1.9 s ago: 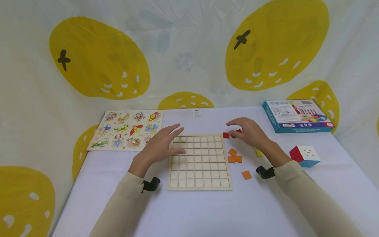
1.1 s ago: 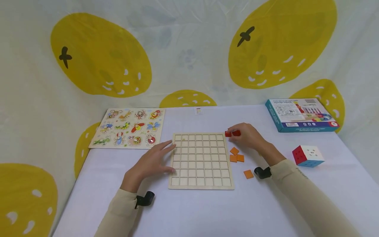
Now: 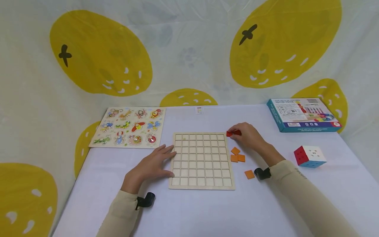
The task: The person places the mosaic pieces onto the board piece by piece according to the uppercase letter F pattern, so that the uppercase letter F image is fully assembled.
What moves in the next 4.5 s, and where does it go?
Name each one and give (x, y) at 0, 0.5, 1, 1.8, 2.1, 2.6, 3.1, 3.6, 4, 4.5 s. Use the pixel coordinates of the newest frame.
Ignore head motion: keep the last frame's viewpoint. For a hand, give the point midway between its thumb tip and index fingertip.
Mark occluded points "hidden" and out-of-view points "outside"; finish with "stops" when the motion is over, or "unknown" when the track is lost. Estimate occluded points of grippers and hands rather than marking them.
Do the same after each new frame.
red square tile: (229, 134) (225, 129) (207, 135) (195, 141) stops
right hand: (234, 134) (229, 131) (211, 136) (197, 143) (197, 145) (197, 145) (197, 145) (198, 146) (198, 145) (209, 133)

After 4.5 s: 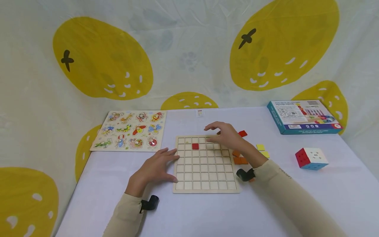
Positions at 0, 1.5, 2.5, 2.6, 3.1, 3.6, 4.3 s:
red square tile: hidden (238, 136) (238, 136) (238, 136) (237, 132) (234, 128) (221, 137)
right hand: (210, 136) (241, 138) (241, 137) (241, 137) (240, 133) (238, 130) (225, 137)

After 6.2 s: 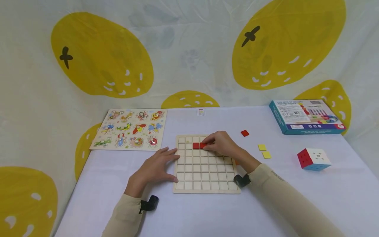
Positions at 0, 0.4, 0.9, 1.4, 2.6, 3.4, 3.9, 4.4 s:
right hand: (206, 147) (206, 147) (207, 147) (207, 148) (246, 134) (249, 135) (249, 130) (247, 131)

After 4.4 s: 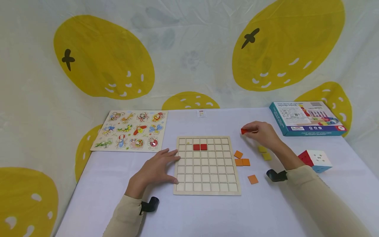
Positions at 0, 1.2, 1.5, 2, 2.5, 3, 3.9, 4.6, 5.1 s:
red square tile: (244, 131) (217, 141) (212, 144) (211, 146) stops
right hand: (247, 132) (220, 142) (215, 145) (214, 148) (214, 148) (214, 148) (214, 149) (233, 144) (240, 152)

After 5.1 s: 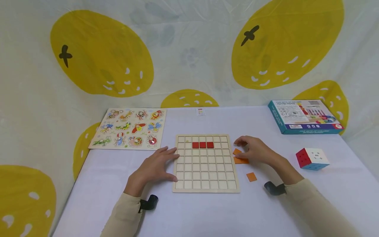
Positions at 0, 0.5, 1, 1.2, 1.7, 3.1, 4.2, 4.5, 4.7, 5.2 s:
orange square tile: (237, 152) (237, 151) (237, 151) (239, 149) (233, 139) (196, 151) stops
right hand: (239, 151) (239, 151) (240, 151) (240, 151) (236, 141) (199, 153) stops

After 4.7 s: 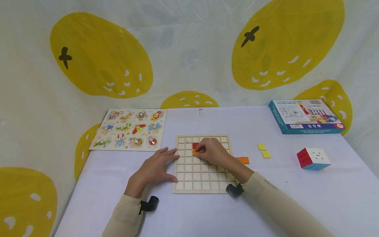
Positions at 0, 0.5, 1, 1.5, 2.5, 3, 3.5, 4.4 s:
orange square tile: (239, 159) (239, 159) (239, 159) (239, 159) (238, 161) (239, 153) (234, 150) (202, 159)
right hand: (200, 155) (200, 155) (217, 148) (238, 155) (242, 163) (242, 155) (238, 150) (205, 161)

